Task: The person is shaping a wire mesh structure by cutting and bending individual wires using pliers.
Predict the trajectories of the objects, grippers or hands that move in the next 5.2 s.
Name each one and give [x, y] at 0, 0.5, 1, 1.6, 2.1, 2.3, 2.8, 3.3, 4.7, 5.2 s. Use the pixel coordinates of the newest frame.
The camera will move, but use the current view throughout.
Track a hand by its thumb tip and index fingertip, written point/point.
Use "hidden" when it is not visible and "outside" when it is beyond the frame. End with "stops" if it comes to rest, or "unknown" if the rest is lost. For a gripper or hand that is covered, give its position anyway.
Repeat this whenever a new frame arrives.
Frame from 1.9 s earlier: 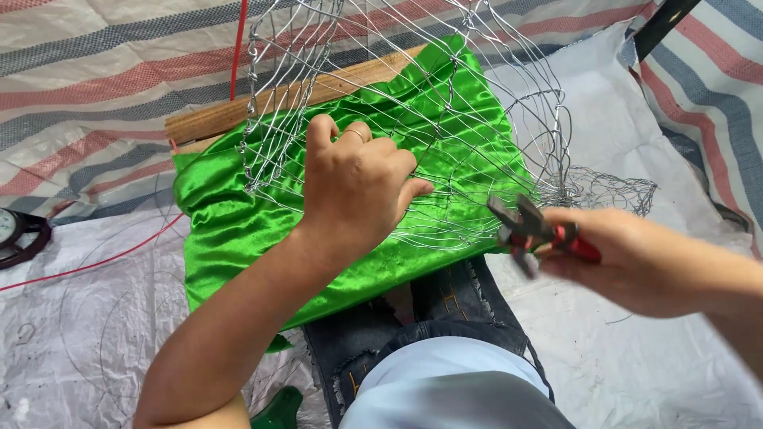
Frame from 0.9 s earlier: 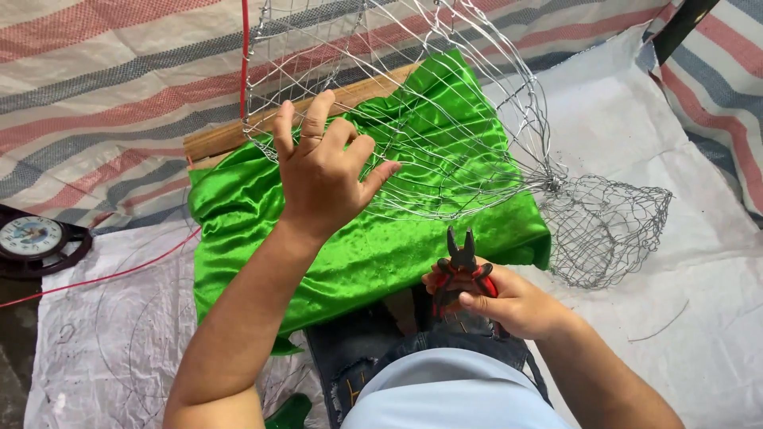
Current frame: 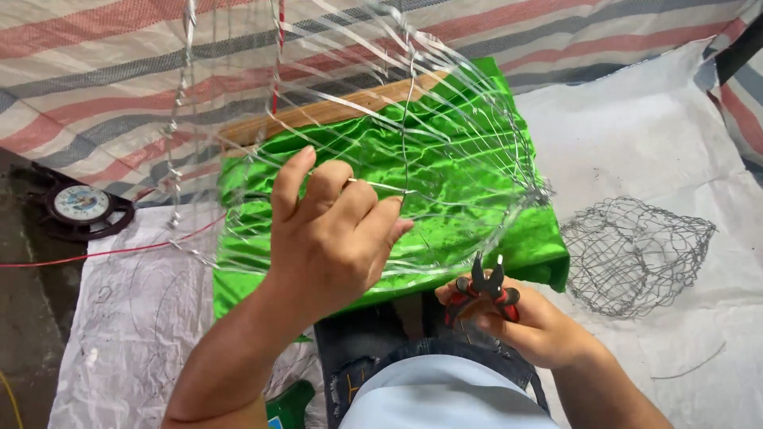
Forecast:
large silver wire cage frame: [346, 143] [357, 185] [368, 179] [354, 185] [353, 185] [353, 185] [353, 184] [356, 183] [364, 185] [354, 190]
red and black pliers: [486, 294] [484, 311] [476, 288] [449, 297] [449, 298] [450, 299] [452, 297] [453, 297] [461, 278] [446, 290]
left hand: [403, 215]/[394, 202] [394, 249]/[398, 219] [401, 265]/[406, 235] [394, 264]/[398, 234] [397, 266]/[400, 236] [397, 266]/[399, 236] [398, 268]/[400, 237] [401, 273]/[403, 240] [504, 407]/[514, 360] [518, 374]/[512, 337]
right hand: [482, 324]/[459, 287] [495, 346]/[456, 310] [484, 327]/[468, 323] [443, 327]/[436, 323] [443, 329]/[435, 323] [442, 329]/[439, 324] [445, 328]/[440, 321] [448, 339]/[444, 331] [440, 322]/[448, 320] [420, 326]/[440, 323]

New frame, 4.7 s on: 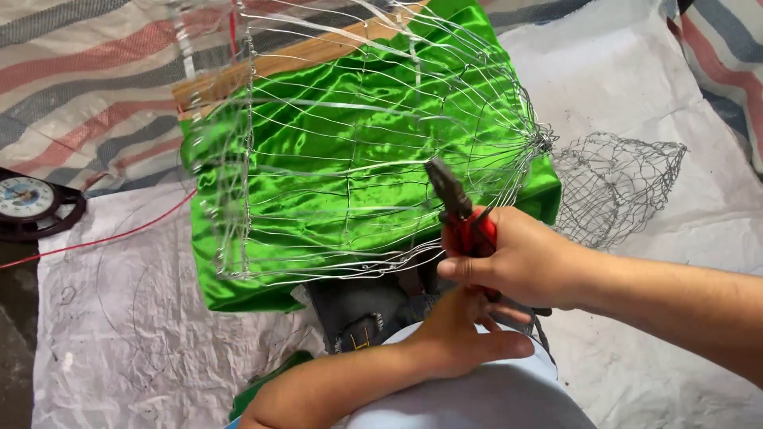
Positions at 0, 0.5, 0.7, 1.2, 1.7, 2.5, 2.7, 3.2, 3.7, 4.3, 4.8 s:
large silver wire cage frame: [352, 137] [341, 144] [338, 145] [335, 142] [339, 141] [365, 126] [366, 126] [347, 115] [339, 114] [353, 113] [350, 111]
red and black pliers: [466, 226] [451, 241] [448, 238] [442, 232] [443, 251] [519, 202] [515, 206] [577, 210] [522, 230] [514, 225] [504, 223]
left hand: [523, 350]/[526, 304] [536, 315]/[525, 280] [541, 319]/[529, 278] [524, 319]/[516, 283] [368, 192]/[376, 166] [376, 200]/[383, 196] [391, 192]/[379, 208] [352, 170]/[336, 169] [337, 193]/[336, 142] [465, 232]/[486, 223] [458, 228]/[459, 220]
right hand: [449, 274]/[458, 271] [428, 282]/[448, 276] [431, 282]/[450, 269] [427, 273]/[444, 267] [451, 294]/[418, 270] [518, 228]/[466, 190] [513, 233]/[462, 208] [572, 235]/[525, 194] [504, 257]/[486, 220] [495, 234]/[496, 209] [495, 220]/[506, 199]

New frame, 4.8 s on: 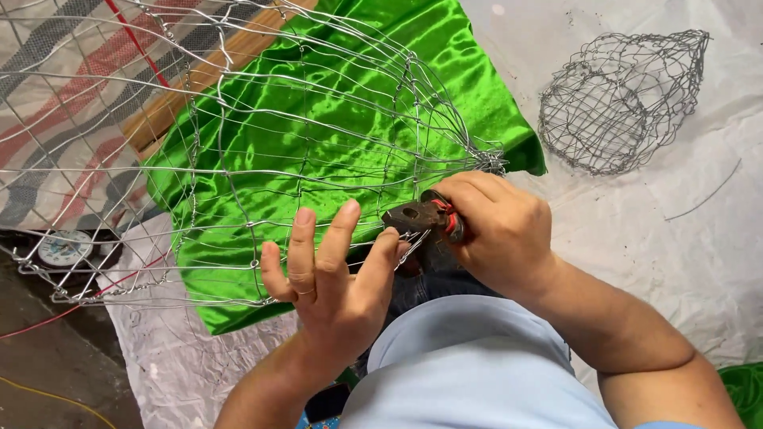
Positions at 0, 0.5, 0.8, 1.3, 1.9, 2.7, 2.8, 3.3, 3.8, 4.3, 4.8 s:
red and black pliers: [441, 218] [456, 220] [508, 218] [483, 235] [438, 221] [454, 214] [477, 222] [454, 252] [451, 248] stops
left hand: [394, 232]/[388, 226] [423, 237]/[390, 199] [417, 231]/[403, 213] [411, 230]/[392, 214] [408, 230]/[402, 215] [392, 227]/[394, 197] [393, 227]/[394, 197] [396, 231]/[394, 204] [397, 239]/[391, 211] stops
right hand: [433, 215]/[435, 191] [441, 234]/[431, 199] [488, 243]/[473, 224] [474, 239]/[461, 211] [425, 213]/[422, 195] [443, 220]/[436, 194] [446, 237]/[447, 224] [461, 289]/[418, 256] [459, 280]/[434, 266] [462, 272]/[436, 250] [444, 276]/[449, 259]

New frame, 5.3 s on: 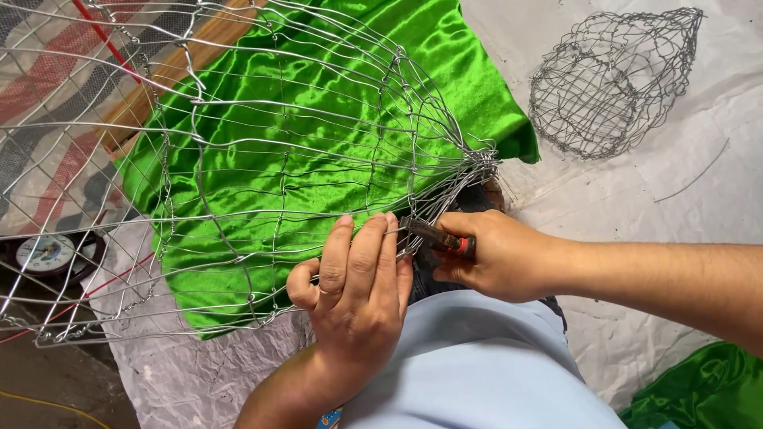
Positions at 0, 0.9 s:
large silver wire cage frame: [209, 164] [276, 102]
red and black pliers: [453, 243] [440, 227]
left hand: [395, 244]/[392, 213] [492, 328]/[471, 279]
right hand: [444, 277]/[448, 259] [410, 254]/[419, 253]

